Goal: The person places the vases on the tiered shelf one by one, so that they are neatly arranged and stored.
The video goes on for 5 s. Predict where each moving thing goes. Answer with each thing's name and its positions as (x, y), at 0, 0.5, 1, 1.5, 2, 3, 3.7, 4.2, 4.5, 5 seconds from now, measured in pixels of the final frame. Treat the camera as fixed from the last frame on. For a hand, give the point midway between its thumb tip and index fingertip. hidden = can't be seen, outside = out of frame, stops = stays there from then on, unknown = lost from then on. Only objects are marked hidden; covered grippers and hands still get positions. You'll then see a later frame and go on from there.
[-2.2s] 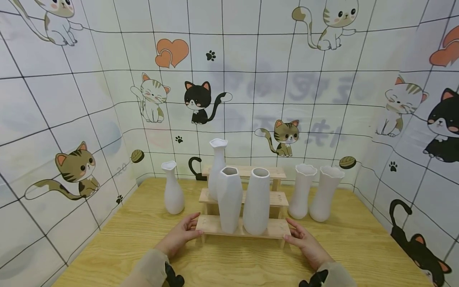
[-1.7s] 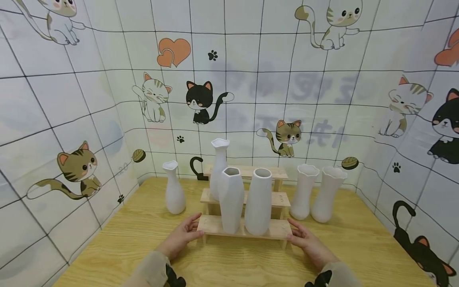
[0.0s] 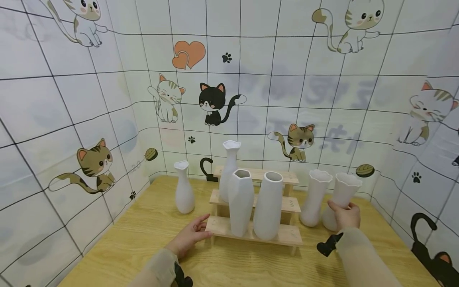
white vase with wide scalloped rim: (340, 202) (341, 202) (342, 205) (343, 209) (346, 209) (324, 192) (319, 187) (313, 183) (308, 181) (301, 178)
right hand: (344, 201) (343, 201) (344, 204) (346, 208) (348, 209) (326, 191) (322, 185) (315, 181) (310, 180) (302, 178)

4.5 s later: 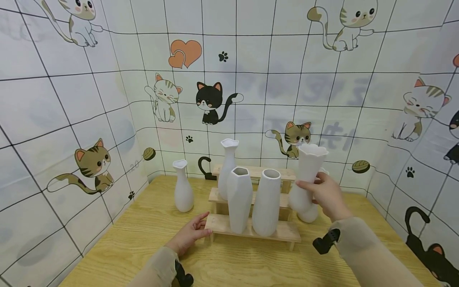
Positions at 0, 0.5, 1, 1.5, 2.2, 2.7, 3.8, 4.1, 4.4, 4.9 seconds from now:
white vase with wide scalloped rim: (306, 178) (298, 175) (290, 173) (284, 170) (280, 166) stops
right hand: (307, 177) (299, 175) (291, 173) (285, 171) (281, 171) (280, 171) (287, 177) (299, 183) (311, 190) (323, 194)

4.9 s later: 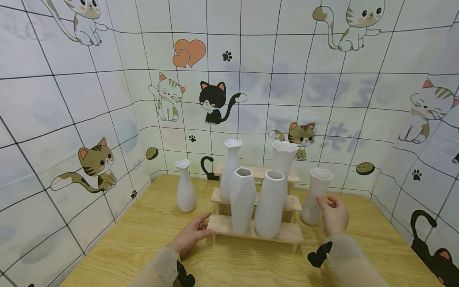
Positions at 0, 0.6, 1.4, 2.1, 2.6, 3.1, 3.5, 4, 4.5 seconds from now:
white vase with wide scalloped rim: (316, 196) (318, 195) (317, 195) (320, 194) (325, 187) (328, 173) (327, 162) (324, 151) (313, 146)
right hand: (327, 195) (322, 196) (318, 195) (321, 196) (327, 189) (332, 176) (330, 164) (323, 152) (312, 147)

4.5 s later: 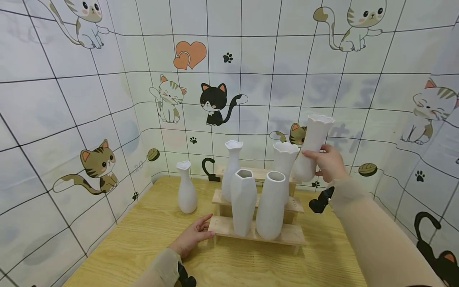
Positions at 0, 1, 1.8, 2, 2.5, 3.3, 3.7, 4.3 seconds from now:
white vase with wide scalloped rim: (312, 148) (296, 139) (292, 138) (292, 138) (290, 137) stops
right hand: (314, 148) (299, 146) (295, 146) (295, 146) (293, 146) (293, 147) (295, 149) (309, 166)

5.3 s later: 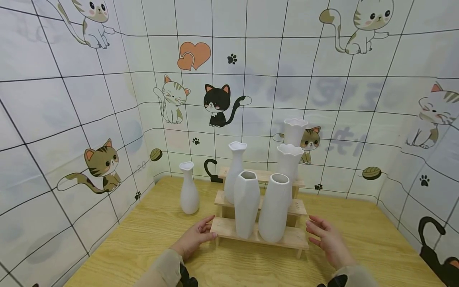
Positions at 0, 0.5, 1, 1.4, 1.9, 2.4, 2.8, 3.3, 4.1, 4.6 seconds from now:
right hand: (312, 218) (304, 229) (306, 236) stops

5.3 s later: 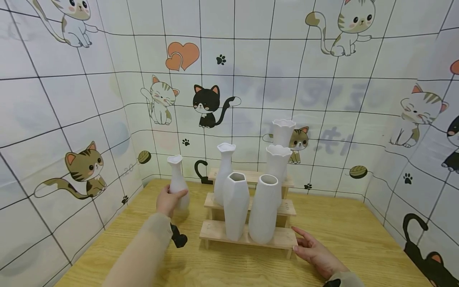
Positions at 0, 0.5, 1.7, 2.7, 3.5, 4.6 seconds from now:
white narrow-necked vase: (178, 184) (183, 173) (196, 145) (210, 144) (217, 142) (225, 138)
left hand: (182, 187) (187, 176) (200, 148) (215, 148) (220, 149) (227, 152)

